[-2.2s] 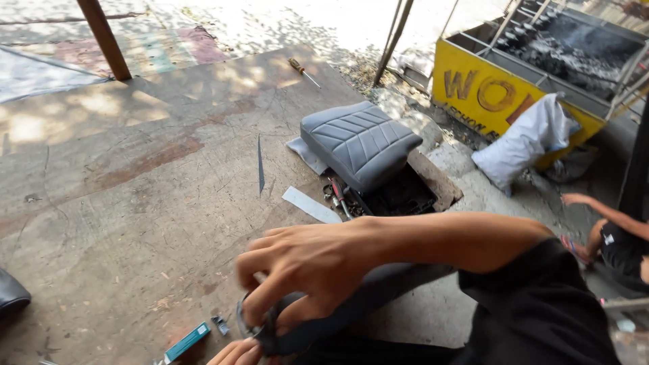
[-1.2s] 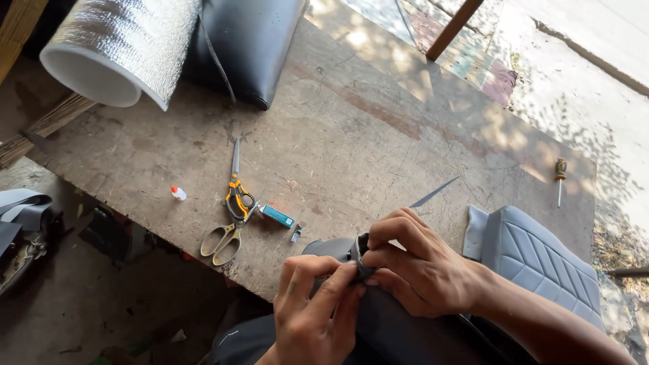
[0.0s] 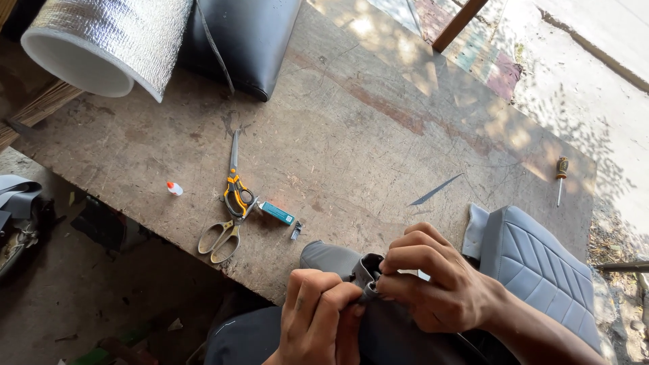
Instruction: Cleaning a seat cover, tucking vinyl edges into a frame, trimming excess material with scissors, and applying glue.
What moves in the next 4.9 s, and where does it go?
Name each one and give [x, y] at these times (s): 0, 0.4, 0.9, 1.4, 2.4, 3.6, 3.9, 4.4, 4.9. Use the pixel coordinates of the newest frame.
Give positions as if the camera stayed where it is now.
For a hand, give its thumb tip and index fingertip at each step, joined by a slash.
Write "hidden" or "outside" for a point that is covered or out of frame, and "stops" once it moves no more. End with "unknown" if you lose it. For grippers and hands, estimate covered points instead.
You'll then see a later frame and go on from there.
grey vinyl-covered seat pad with open edge: [406, 340] [417, 341] [428, 323] [486, 344] [420, 301] [421, 305] [434, 323] outside outside
left hand: [356, 303]/[358, 292] [376, 305]/[371, 291] [363, 284]/[361, 284] [404, 262]/[400, 262] [357, 253]/[367, 249] [351, 300]/[365, 279] [347, 280]/[357, 285] [353, 319]/[357, 310] [344, 327]/[335, 265]
right hand: [394, 282]/[379, 282] [402, 288]/[383, 286] [382, 287]/[366, 269] [386, 255]/[367, 252] [374, 296]/[381, 282] [376, 318]/[392, 295] [372, 310]/[395, 290] [370, 321]/[375, 311] [377, 306]/[364, 286]

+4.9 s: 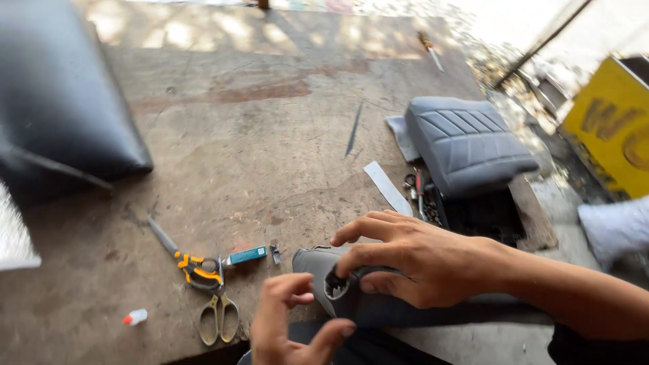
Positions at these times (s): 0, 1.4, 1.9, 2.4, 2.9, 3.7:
grey vinyl-covered seat pad with open edge: [426, 299] [411, 257] [408, 257] [434, 240] [433, 226] [355, 239]
left hand: [352, 321]/[311, 279] [359, 270]/[352, 277] [361, 273]/[354, 273] [356, 240]/[344, 233] [364, 214]/[349, 182] [336, 251]/[340, 227]
right hand: [364, 285]/[343, 279] [351, 264]/[343, 267] [360, 264]/[348, 272] [354, 218]/[336, 221] [364, 176]/[355, 177] [346, 237]/[372, 246]

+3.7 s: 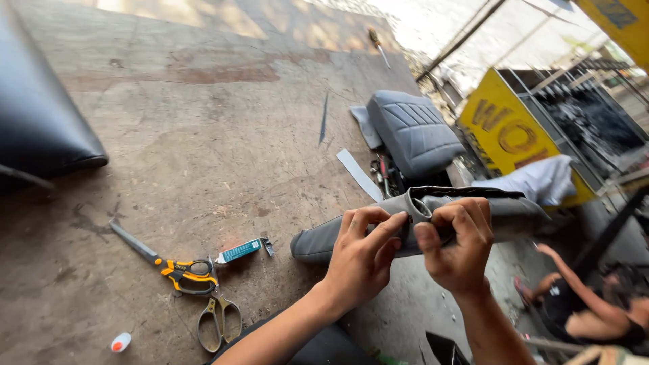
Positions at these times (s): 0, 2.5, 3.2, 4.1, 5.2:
grey vinyl-covered seat pad with open edge: [421, 225] [382, 205] [494, 185] [517, 199] [522, 207]
left hand: [393, 239]/[403, 216] [275, 112]/[262, 108] [468, 191]/[435, 179] [537, 254]/[536, 250] [533, 256]/[521, 247]
right hand: [423, 224]/[436, 230] [456, 215]/[434, 200] [524, 238]/[509, 200] [531, 243]/[532, 241] [536, 240]/[527, 224]

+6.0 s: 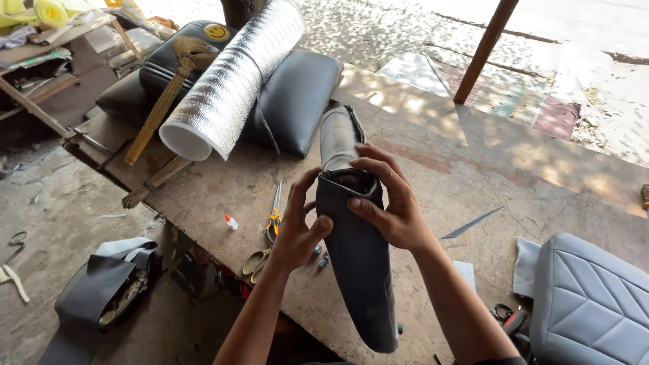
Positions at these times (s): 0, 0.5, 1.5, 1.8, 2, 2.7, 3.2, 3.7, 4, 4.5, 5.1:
grey vinyl-covered seat pad with open edge: [355, 228] [320, 192] [406, 250] [404, 257] [411, 257] [422, 249] [420, 255] [414, 253] [410, 254] [404, 248] [409, 238]
left hand: [333, 219]/[319, 169] [298, 177]/[293, 116] [305, 264]/[297, 227] [293, 283]/[300, 252] [307, 260]/[309, 265] [299, 228]/[299, 218] [315, 252]/[316, 249] [327, 262]/[322, 260] [332, 267]/[322, 272] [325, 276]/[330, 269] [322, 261]/[326, 264]
right hand: [346, 201]/[353, 163] [425, 310]/[414, 317] [549, 196]/[553, 227] [511, 202]/[528, 225] [517, 198]/[527, 218] [371, 190]/[389, 197] [381, 213]/[397, 220] [343, 252]/[331, 250] [330, 264]/[326, 263] [329, 262]/[317, 248] [325, 265]/[327, 226]

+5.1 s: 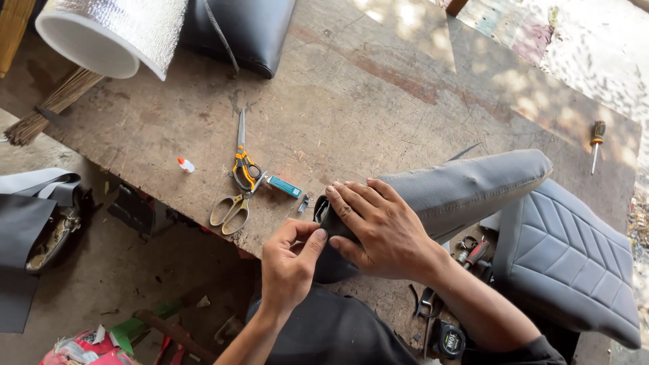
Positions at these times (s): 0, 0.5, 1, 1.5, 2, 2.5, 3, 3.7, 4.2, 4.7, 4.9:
grey vinyl-covered seat pad with open edge: [431, 208] [429, 203] [435, 194] [441, 194] [443, 200] [420, 195] [441, 204] [441, 227] [420, 220] [408, 216] [417, 208]
left hand: [322, 231]/[324, 232] [325, 242]/[326, 236] [325, 230]/[328, 222] [326, 225]/[320, 214] [316, 212]/[313, 199] [295, 173]/[298, 168] [321, 228]/[319, 213] [318, 259]/[325, 232] [246, 215]/[241, 200] [243, 214]/[239, 200] [239, 218]/[235, 203]
right hand: [330, 240]/[327, 189] [337, 242]/[337, 233] [335, 235]/[335, 230] [336, 231]/[337, 215] [341, 225]/[335, 182] [318, 169]/[321, 159] [345, 238]/[337, 208] [344, 273]/[348, 271] [346, 272]/[346, 271] [340, 276]/[344, 267] [344, 270]/[349, 261]

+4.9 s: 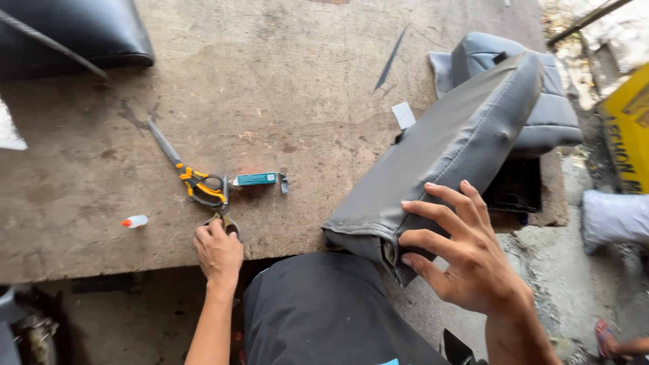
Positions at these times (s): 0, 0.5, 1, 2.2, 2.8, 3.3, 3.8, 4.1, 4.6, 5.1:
grey vinyl-covered seat pad with open edge: [441, 162] [455, 161] [471, 161] [480, 157] [484, 165] [482, 174] [483, 191] [488, 185] [497, 195] [503, 191]
orange and black handled scissors: [188, 174] [188, 174] [184, 171] [264, 362] [332, 350] [352, 356] outside outside [377, 364] [380, 356]
left hand: [233, 235]/[219, 224] [215, 197]/[203, 197] [203, 192]/[182, 194] outside outside outside outside outside outside outside
right hand: [403, 256]/[404, 245] [412, 254]/[402, 266] [421, 248]/[407, 258] [417, 251]/[406, 260] [411, 259]/[405, 265] [409, 269]/[407, 267] [413, 271]/[408, 266] [413, 273]/[405, 269] [422, 266]/[413, 278] [428, 263]/[420, 279]

